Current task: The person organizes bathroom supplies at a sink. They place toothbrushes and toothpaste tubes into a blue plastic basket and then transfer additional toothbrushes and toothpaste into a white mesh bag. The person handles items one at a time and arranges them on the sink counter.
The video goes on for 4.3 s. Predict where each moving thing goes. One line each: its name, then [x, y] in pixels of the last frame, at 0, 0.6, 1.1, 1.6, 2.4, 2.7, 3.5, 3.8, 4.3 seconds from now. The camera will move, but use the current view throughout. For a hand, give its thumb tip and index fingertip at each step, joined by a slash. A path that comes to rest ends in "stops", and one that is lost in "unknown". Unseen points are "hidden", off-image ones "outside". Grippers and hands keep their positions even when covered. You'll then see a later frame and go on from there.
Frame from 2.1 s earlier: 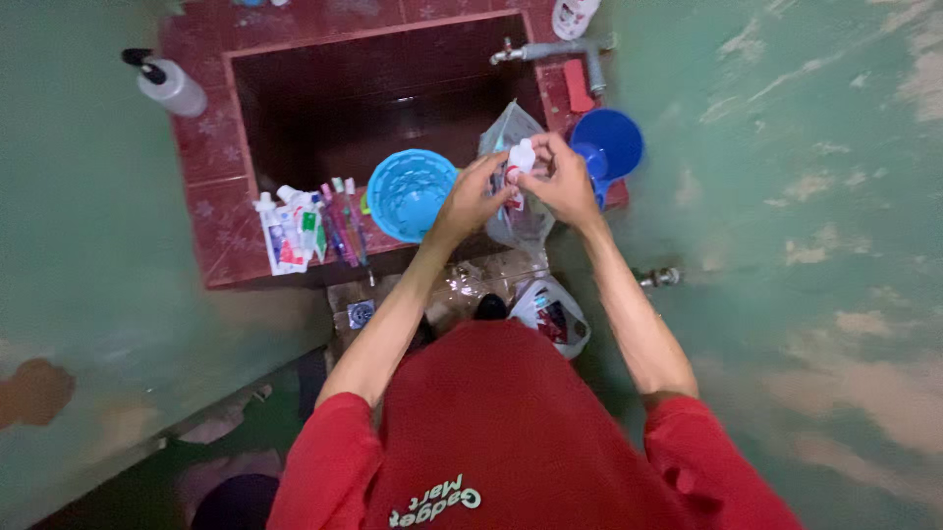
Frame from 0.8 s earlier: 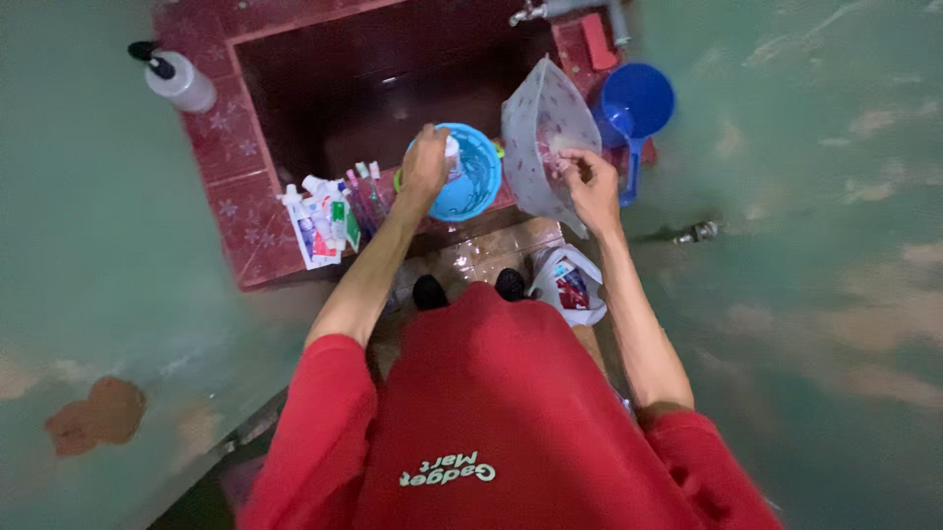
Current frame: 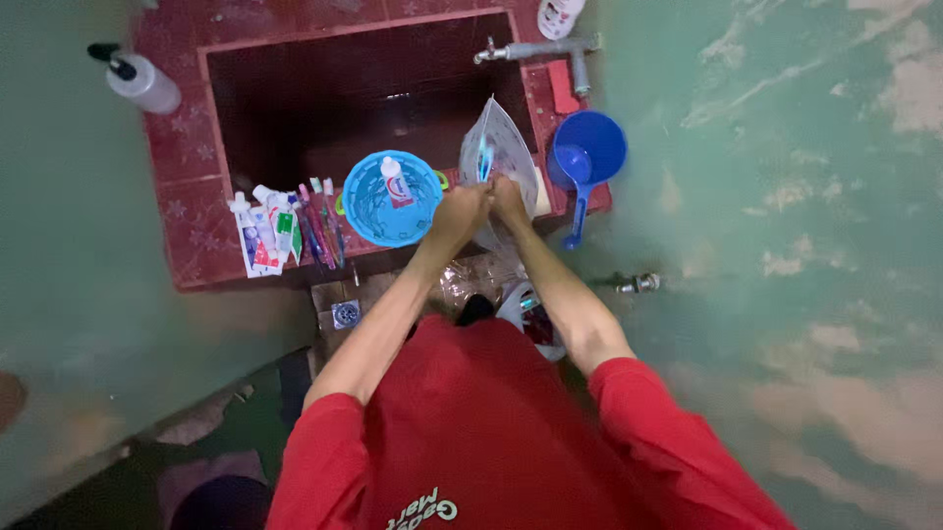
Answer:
light blue toothbrush: hidden [493, 165] [483, 177] [378, 167] [343, 173] [349, 169] [347, 158] [340, 158] [328, 158]
lilac toothbrush: hidden hidden hidden hidden hidden hidden hidden [461, 155] [414, 147]
translucent white zip bag: [498, 166] [500, 179] [482, 177] [462, 170] stops
left hand: [490, 199]/[489, 190] [466, 195]/[459, 190] [468, 193]/[457, 184] [392, 163]/[391, 161] [359, 170]/[352, 153] [360, 174]/[353, 156] [359, 166]/[338, 138] [369, 159]/[353, 142] [420, 164]/[411, 145]
right hand: [477, 192]/[485, 181] [486, 190]/[495, 175] [485, 212]/[487, 200] [425, 217]/[427, 199] [429, 217]/[430, 204] [473, 196]/[465, 186] [471, 187]/[471, 189] [463, 182]/[468, 184] [417, 181]/[426, 173]

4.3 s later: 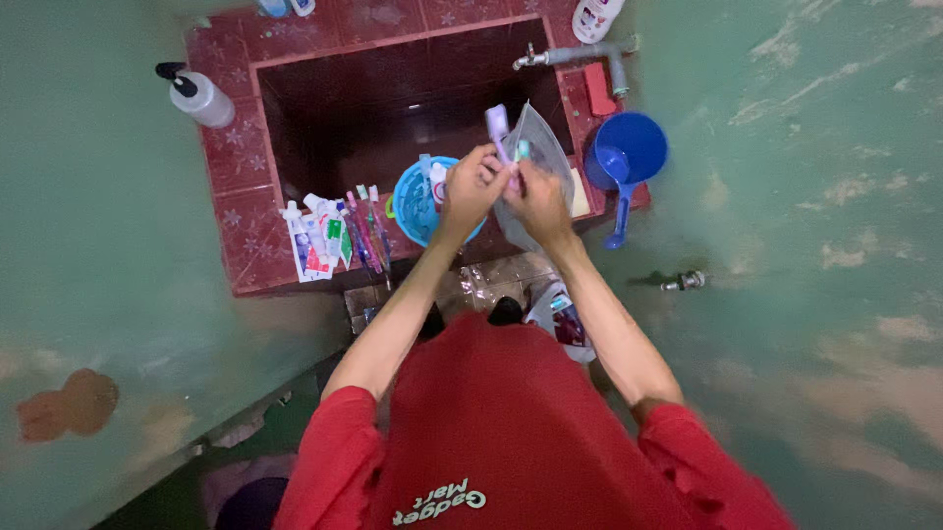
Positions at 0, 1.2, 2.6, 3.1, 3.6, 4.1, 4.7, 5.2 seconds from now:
lilac toothbrush: [504, 153] [409, 174] [396, 170] stops
teal toothbrush: [523, 152] [523, 152] [515, 155] [529, 159] [442, 170] [380, 169] stops
left hand: [510, 169]/[500, 151] [405, 178]/[398, 148] [410, 175]/[395, 149] [466, 166]/[457, 144] [441, 166]/[438, 144] [378, 159]/[372, 151] [390, 180]/[377, 167] [477, 192]/[483, 175]
right hand: [505, 186]/[515, 178] [487, 205]/[495, 201] [522, 177]/[525, 178] [524, 195]/[533, 194] [452, 218]/[457, 207] [443, 211]/[445, 201] [518, 189]/[512, 177] [503, 180]/[504, 188]

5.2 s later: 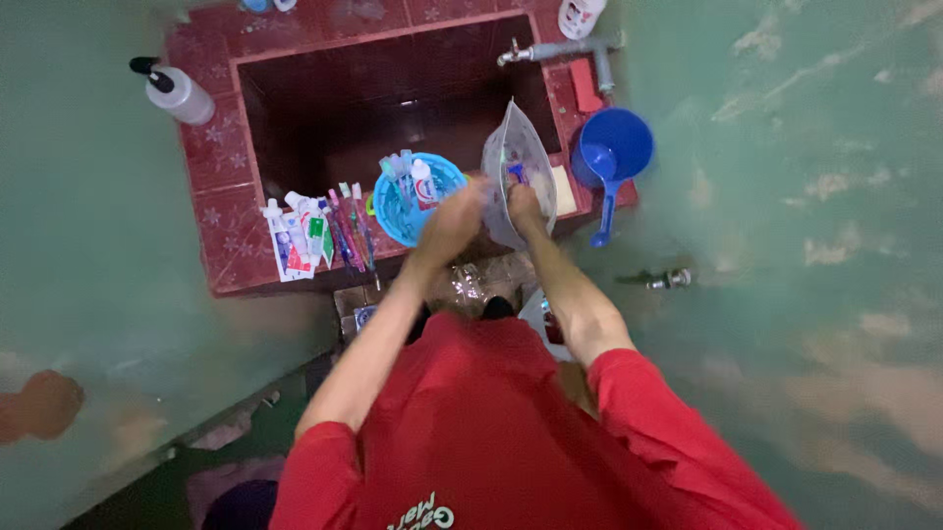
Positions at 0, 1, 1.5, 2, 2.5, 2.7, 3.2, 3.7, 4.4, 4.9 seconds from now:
green toothbrush: hidden [515, 169] [406, 174] [375, 186] [381, 195] [385, 198] [375, 178] stops
pink toothbrush: hidden hidden hidden hidden hidden hidden [485, 171] [490, 167] [399, 181] [383, 178]
translucent white zip bag: [519, 174] [512, 184] [498, 175] stops
left hand: [479, 201]/[485, 184] [499, 206]/[491, 197] [399, 166]/[400, 163] [374, 179]/[361, 171] [381, 190]/[364, 184] [384, 196]/[362, 181] [374, 190]/[351, 173] [384, 176]/[365, 160] [398, 181]/[393, 148] [393, 182]/[379, 164]
right hand: [504, 186]/[506, 195] [513, 211]/[519, 213] [442, 216]/[445, 196] [451, 213]/[450, 202] [501, 188]/[500, 182] [494, 192]/[498, 198] [488, 186]/[495, 185] [487, 200]/[493, 197] [401, 211]/[405, 197] [461, 201]/[464, 192]

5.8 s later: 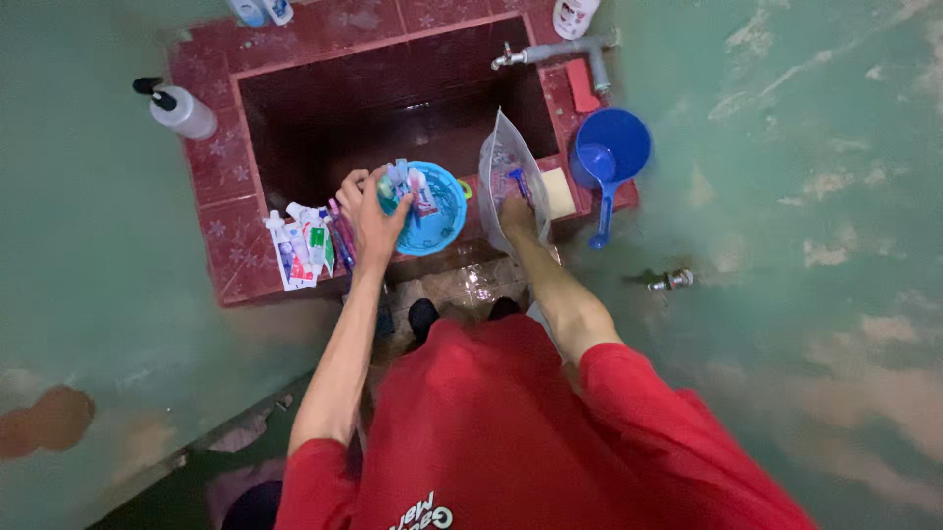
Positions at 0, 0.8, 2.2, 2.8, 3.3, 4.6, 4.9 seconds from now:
pink toothbrush: [414, 191] [421, 182] [442, 182] [452, 183] [435, 176] [407, 179] [407, 179]
translucent white zip bag: [513, 183] [513, 183] [513, 183] [513, 183] [513, 183] [535, 178] [540, 182]
left hand: [410, 200]/[383, 169] [409, 181]/[395, 161] [405, 197]/[399, 196] [422, 179]/[416, 172] [413, 184]/[402, 170] [507, 205]/[503, 207] [505, 205]/[500, 205]
right hand: [508, 200]/[508, 205] [507, 205]/[507, 210] [436, 175]/[438, 157] [436, 178]/[443, 164] [415, 177]/[422, 167] [530, 188]/[531, 189] [535, 182]/[539, 179]

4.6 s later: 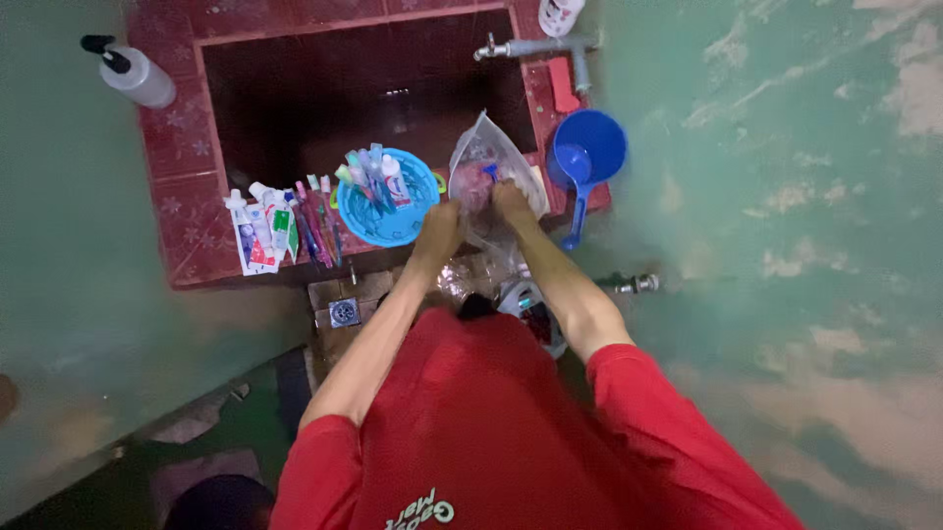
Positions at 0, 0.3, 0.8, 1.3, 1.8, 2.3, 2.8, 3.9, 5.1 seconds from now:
blue razor: [491, 174] [491, 175] [483, 176] [385, 191] [346, 188] [343, 189] [342, 203] [353, 211] [353, 211]
blue plastic basket: [387, 197] [387, 197] [387, 197] [387, 197] [384, 189] [381, 192] [383, 192] [386, 185] [249, 8]
left hand: [462, 212]/[459, 213] [461, 212]/[456, 211] [459, 209]/[453, 204] [389, 215]/[388, 207] [341, 204]/[327, 188] [330, 206]/[319, 187] [329, 206]/[316, 186] [316, 202]/[308, 181] [165, 30]/outside
right hand: [489, 191]/[490, 192] [494, 185]/[498, 181] [480, 185]/[493, 169] [394, 187]/[396, 172] [362, 194]/[359, 179] [362, 192]/[364, 183] [362, 190]/[363, 184] [402, 198]/[408, 177] outside

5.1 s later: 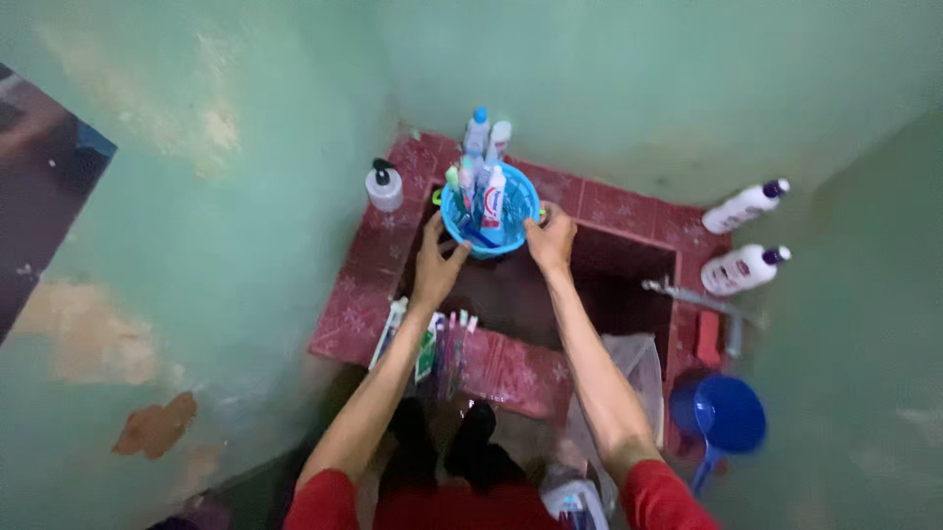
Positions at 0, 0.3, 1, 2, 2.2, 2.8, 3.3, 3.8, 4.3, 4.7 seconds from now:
blue plastic basket: [489, 211] [460, 171] [420, 132] [413, 139] [413, 139] [413, 139] [413, 139] [413, 139] [413, 139] hidden
translucent white zip bag: [622, 390] [622, 390] [622, 390] [622, 390] [622, 390] [622, 390] [610, 375] [614, 371] [606, 378] [616, 385]
left hand: [467, 243]/[443, 209] [431, 183]/[403, 156] [390, 129]/[370, 107] [408, 147]/[383, 109] [414, 156]/[388, 124] [505, 283]/[502, 266] [611, 391]/[591, 373] [597, 386]/[593, 388] [591, 385]/[573, 381] [580, 381]/[557, 376]
right hand: [530, 219]/[537, 207] [484, 161]/[490, 152] [429, 111]/[437, 102] [401, 124]/[411, 103] [415, 125]/[428, 100] [551, 265]/[557, 257] [656, 408]/[674, 404] [693, 418]/[689, 414] [666, 413]/[670, 408] [657, 410]/[677, 403]

